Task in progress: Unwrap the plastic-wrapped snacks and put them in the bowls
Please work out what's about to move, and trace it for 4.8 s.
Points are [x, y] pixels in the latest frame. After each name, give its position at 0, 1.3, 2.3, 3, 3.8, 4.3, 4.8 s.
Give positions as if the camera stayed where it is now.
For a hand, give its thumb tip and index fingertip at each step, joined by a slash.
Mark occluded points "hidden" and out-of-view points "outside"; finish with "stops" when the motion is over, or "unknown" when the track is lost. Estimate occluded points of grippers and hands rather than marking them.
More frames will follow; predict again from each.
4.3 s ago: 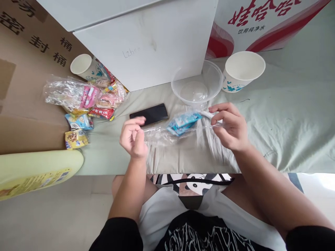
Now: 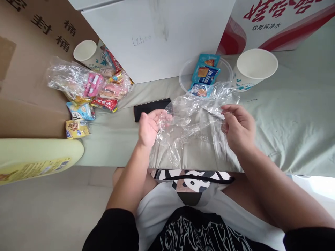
clear plastic wrap: [189, 120] [197, 126] [192, 144] [185, 136] [187, 125] [194, 137] [189, 126]
left hand: [160, 113]/[168, 115] [168, 132]/[166, 123] [150, 119]/[144, 127] [138, 102]/[170, 107] [185, 128]/[185, 126] [176, 116]/[177, 131] [177, 126]/[168, 105]
right hand: [223, 113]/[221, 110] [222, 115]/[223, 107] [236, 117]/[232, 131] [188, 143]/[193, 144] [198, 130]/[197, 120] [217, 116]/[209, 129] [202, 125]/[206, 125]

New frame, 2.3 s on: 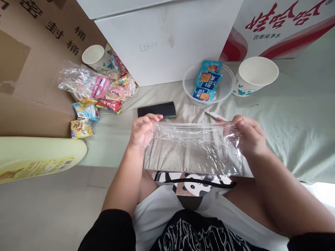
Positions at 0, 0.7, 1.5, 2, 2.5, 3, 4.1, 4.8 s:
clear plastic wrap: [195, 146] [188, 139] [190, 127] [197, 140] [192, 129] [197, 134] [196, 122] [197, 133]
left hand: [154, 121]/[147, 129] [144, 105]/[174, 110] [188, 130]/[187, 129] [179, 119]/[180, 133] [180, 128]/[171, 108] [191, 136]/[192, 130] [184, 125]/[175, 119] [196, 136]/[193, 132]
right hand: [238, 121]/[234, 134] [191, 145]/[195, 146] [200, 132]/[200, 123] [219, 120]/[211, 132] [205, 128]/[208, 128] [208, 127]/[206, 136] [205, 128]/[210, 128] [193, 140]/[193, 129]

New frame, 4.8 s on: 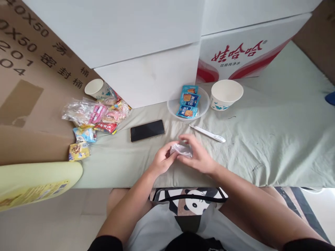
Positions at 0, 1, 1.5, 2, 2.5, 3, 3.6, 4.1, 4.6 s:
white utility knife: [209, 134] [209, 134] [209, 134] [209, 134] [209, 134] [209, 134] [209, 134] [199, 135] [190, 137]
pink snack packets: [97, 114] [97, 114] [97, 114] [91, 116] [152, 132] [180, 145] [176, 144] [165, 131] [169, 136]
clear plastic wrap: [80, 112] [80, 112] [80, 112] [88, 114] [137, 121] [180, 147] [175, 146] [169, 131] [171, 136]
left hand: [180, 151]/[180, 147] [230, 83]/[228, 89] [160, 144]/[151, 151] [148, 138]/[141, 144] [135, 133]/[153, 131] [177, 166]/[184, 144] [175, 153]/[176, 140] [167, 142]/[167, 141] unknown
right hand: [178, 155]/[177, 145] [254, 107]/[256, 105] [179, 149]/[179, 149] [103, 119]/[89, 118] [161, 141]/[144, 130] [184, 148]/[183, 133] [183, 154]/[175, 148] [199, 141]/[199, 143] [193, 144]/[191, 145]

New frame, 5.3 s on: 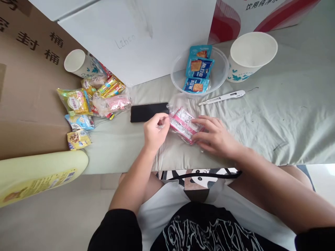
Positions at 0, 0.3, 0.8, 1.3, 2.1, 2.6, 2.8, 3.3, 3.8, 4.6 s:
pink snack packets: [184, 125] [184, 129] [185, 128] [189, 131] [196, 135] [199, 117] [240, 77] [192, 82] stops
clear plastic wrap: [181, 124] [179, 129] [184, 137] [186, 139] [183, 132] [168, 155] [171, 143] [167, 164] [184, 130] [193, 126]
left hand: [167, 120]/[166, 116] [151, 124]/[146, 115] [163, 125]/[166, 127] [172, 130]/[172, 131] [163, 116]/[168, 129] [149, 118]/[154, 138] [149, 115]/[151, 135] [136, 148]/[156, 144] [155, 117]/[162, 106] [159, 124]/[167, 114]
right hand: [199, 139]/[193, 138] [227, 117]/[215, 113] [201, 150]/[199, 156] [197, 151]/[202, 154] [186, 148]/[190, 116] [202, 125]/[194, 117] [228, 89]/[237, 65] [188, 153]/[182, 122] [207, 114]/[203, 128] [228, 107]/[226, 116]

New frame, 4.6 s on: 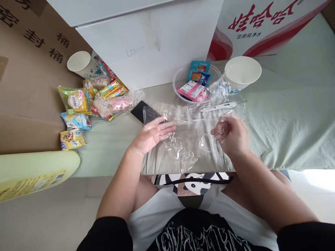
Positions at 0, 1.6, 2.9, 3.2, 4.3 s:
clear plastic wrap: [193, 130] [200, 145] [179, 143] [186, 145] [187, 133]
left hand: [161, 126]/[167, 118] [149, 124]/[146, 133] [176, 126]/[178, 128] [170, 129]/[170, 130] [177, 132]/[176, 126]

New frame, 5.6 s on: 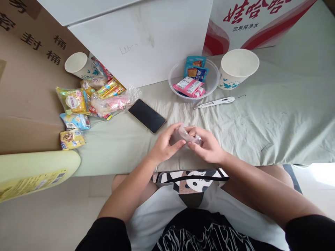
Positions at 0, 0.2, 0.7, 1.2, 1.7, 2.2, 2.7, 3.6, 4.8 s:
clear plastic wrap: [188, 137] [186, 138] [197, 86] hidden hidden hidden hidden hidden hidden
plastic-wrapped pale pink snack bundle: [112, 105] [112, 105] [112, 105] [112, 105] [112, 105] [105, 107] [134, 100] [183, 130] [178, 129]
left hand: [186, 141]/[183, 126] [189, 140]/[189, 132] [192, 93]/[190, 101] [259, 38]/[264, 42] [164, 120]/[155, 130] [94, 112]/[100, 130] unknown
right hand: [185, 144]/[191, 144] [190, 139]/[190, 144] [243, 83]/[237, 96] [263, 78]/[261, 88] [215, 118]/[214, 128] [119, 116]/[111, 108] [125, 112]/[123, 95] [187, 146]/[180, 141] [183, 144]/[177, 133]

